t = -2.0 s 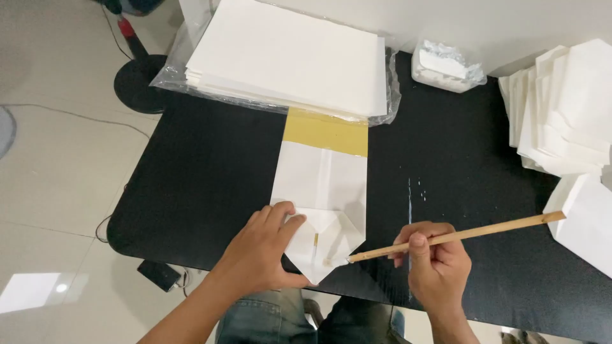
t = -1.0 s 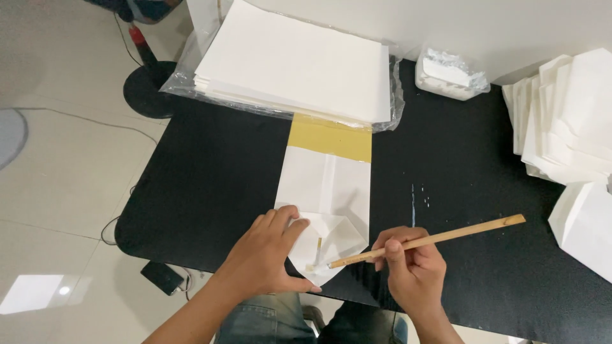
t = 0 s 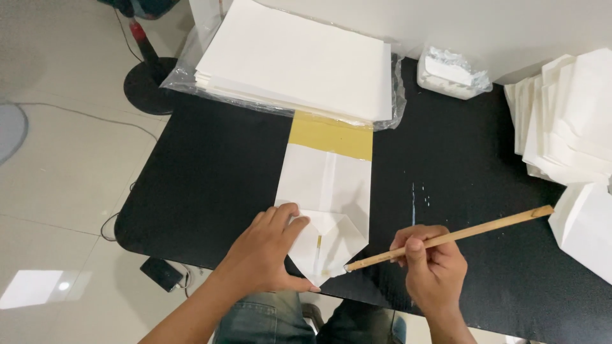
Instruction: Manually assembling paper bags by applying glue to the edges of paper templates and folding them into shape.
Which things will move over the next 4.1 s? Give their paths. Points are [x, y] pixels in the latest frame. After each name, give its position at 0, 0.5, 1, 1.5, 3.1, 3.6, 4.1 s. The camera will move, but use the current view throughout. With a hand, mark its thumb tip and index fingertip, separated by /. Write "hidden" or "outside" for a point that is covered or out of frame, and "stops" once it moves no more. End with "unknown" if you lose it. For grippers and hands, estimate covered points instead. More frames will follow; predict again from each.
wooden glue brush: [446, 239] [443, 234] [428, 237] [426, 238] [481, 92] [484, 97] [484, 97]
right hand: [411, 239]/[405, 244] [410, 235]/[403, 240] [399, 238]/[394, 243] [398, 239]/[391, 244] [466, 86]/[469, 81] [449, 120]/[478, 115] [374, 238]/[376, 208]

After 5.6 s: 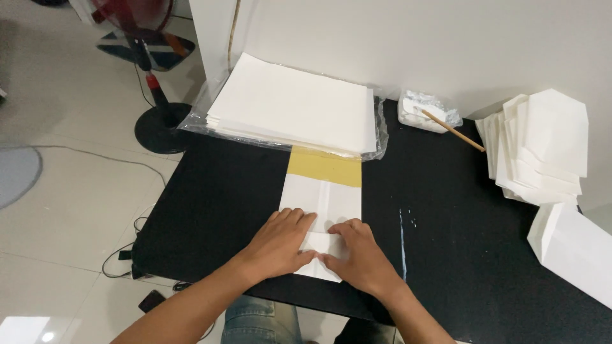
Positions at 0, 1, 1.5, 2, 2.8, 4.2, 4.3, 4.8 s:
white paper bag: [321, 224] [320, 223] [318, 235] [301, 266] [303, 267] [319, 307] [320, 305] [303, 307]
yellow cardboard template: [325, 166] [325, 166] [325, 170] [316, 187] [336, 189] [320, 236] [315, 235] [314, 242]
left hand: [316, 254]/[316, 219] [317, 290]/[315, 256] [317, 296]/[314, 265] [300, 322]/[290, 315] [302, 314]/[292, 297] [317, 275]/[306, 244] [312, 288]/[298, 280] [305, 308]/[308, 293]
right hand: [320, 256]/[328, 233] [317, 313]/[321, 261] [317, 314]/[317, 269] [337, 212]/[340, 193] [361, 174]/[373, 178] [314, 188]/[329, 183] [313, 185]/[330, 182] [310, 172]/[337, 187]

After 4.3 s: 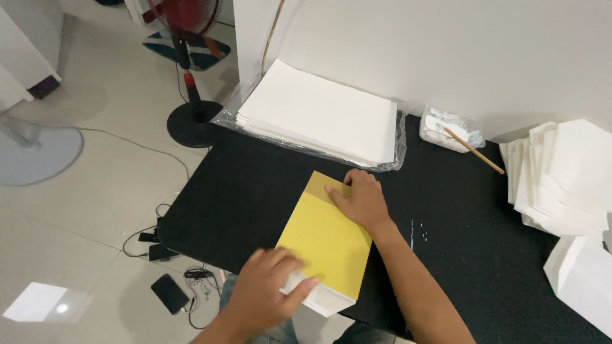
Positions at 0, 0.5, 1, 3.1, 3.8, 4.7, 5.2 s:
white paper bag: [323, 300] [307, 303] [307, 306] [266, 278] [394, 277] [446, 273] [532, 276]
yellow cardboard template: [325, 237] [323, 242] [319, 240] [321, 214] stops
white paper bag: [583, 281] [583, 281] [583, 281] [583, 281] [583, 281] [535, 273] [582, 281]
left hand: [317, 282]/[305, 273] [308, 302]/[313, 290] [304, 300]/[301, 299] [183, 227]/[191, 229] [351, 261]/[350, 242] [430, 222]/[439, 224] [504, 229]/[510, 224]
right hand: [329, 187]/[345, 186] [327, 175]/[351, 192] [334, 163]/[350, 193] [381, 211]/[360, 212] [449, 291]/[445, 284] [531, 271]/[547, 290] [555, 297]/[595, 307]

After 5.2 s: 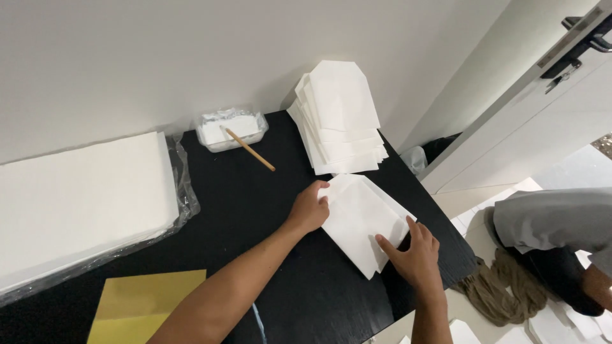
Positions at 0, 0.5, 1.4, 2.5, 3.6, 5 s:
white paper bag: [364, 220] [368, 223] [384, 210] stops
yellow cardboard template: [143, 308] [143, 308] [174, 323] outside [185, 318] [191, 294]
white paper sheet: hidden hidden hidden hidden [42, 210] [29, 205]
left hand: [325, 198]/[329, 187] [346, 217]/[336, 190] outside/[160, 305] outside [144, 339]/[130, 311] [104, 286]/[85, 268]
right hand: [379, 237]/[407, 218] [392, 237]/[417, 218] [345, 270]/[355, 252] [212, 314]/[210, 300] [186, 326]/[196, 265] [159, 202]/[157, 191]

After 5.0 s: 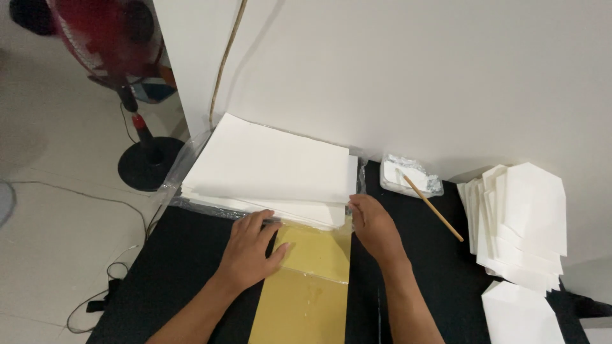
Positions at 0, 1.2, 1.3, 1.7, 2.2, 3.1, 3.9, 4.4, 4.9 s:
yellow cardboard template: [306, 285] [306, 285] [315, 290] [320, 286] [308, 287] [300, 292] [293, 285] stops
white paper sheet: [273, 162] [190, 317] [189, 321] [177, 318] [218, 324] [285, 328] [279, 322] stops
left hand: [286, 245]/[279, 224] outside outside outside/[183, 310] [233, 340]/[225, 312] [240, 330]/[235, 291] [246, 330]/[233, 286] stops
right hand: [351, 208]/[350, 198] outside/[313, 343] outside [355, 336]/[342, 325] outside/[327, 330] outside [302, 341]/outside outside/[301, 343] outside

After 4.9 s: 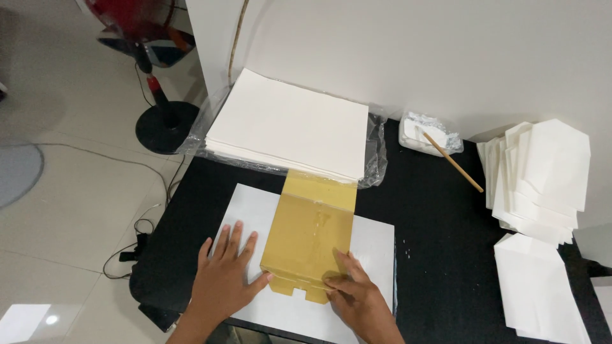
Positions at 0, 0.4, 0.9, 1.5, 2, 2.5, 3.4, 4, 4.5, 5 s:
wooden glue brush: [452, 161] [452, 161] [452, 161] [452, 161] [452, 161] [452, 161] [464, 149] [468, 155] [474, 161] [474, 161]
white paper sheet: [301, 263] [302, 257] [302, 257] [302, 257] [302, 257] [302, 257] [302, 257] [302, 257] [314, 256] [314, 262]
left hand: [271, 276]/[255, 233] [258, 264]/[256, 236] [272, 270]/[255, 231] [274, 269]/[255, 225] [269, 270]/[253, 226] [268, 270]/[254, 225] [266, 268]/[247, 229] [242, 250]/[191, 243] [255, 226]/[247, 239] [265, 206]/[249, 212]
right hand: [326, 298]/[321, 285] [327, 297]/[322, 286] [325, 297]/[339, 255] [318, 302]/[345, 252] [316, 298]/[342, 251] [320, 297]/[344, 250] [470, 152]/[463, 148] [469, 152]/[468, 154] [421, 195]/[427, 204] [317, 282]/[337, 234]

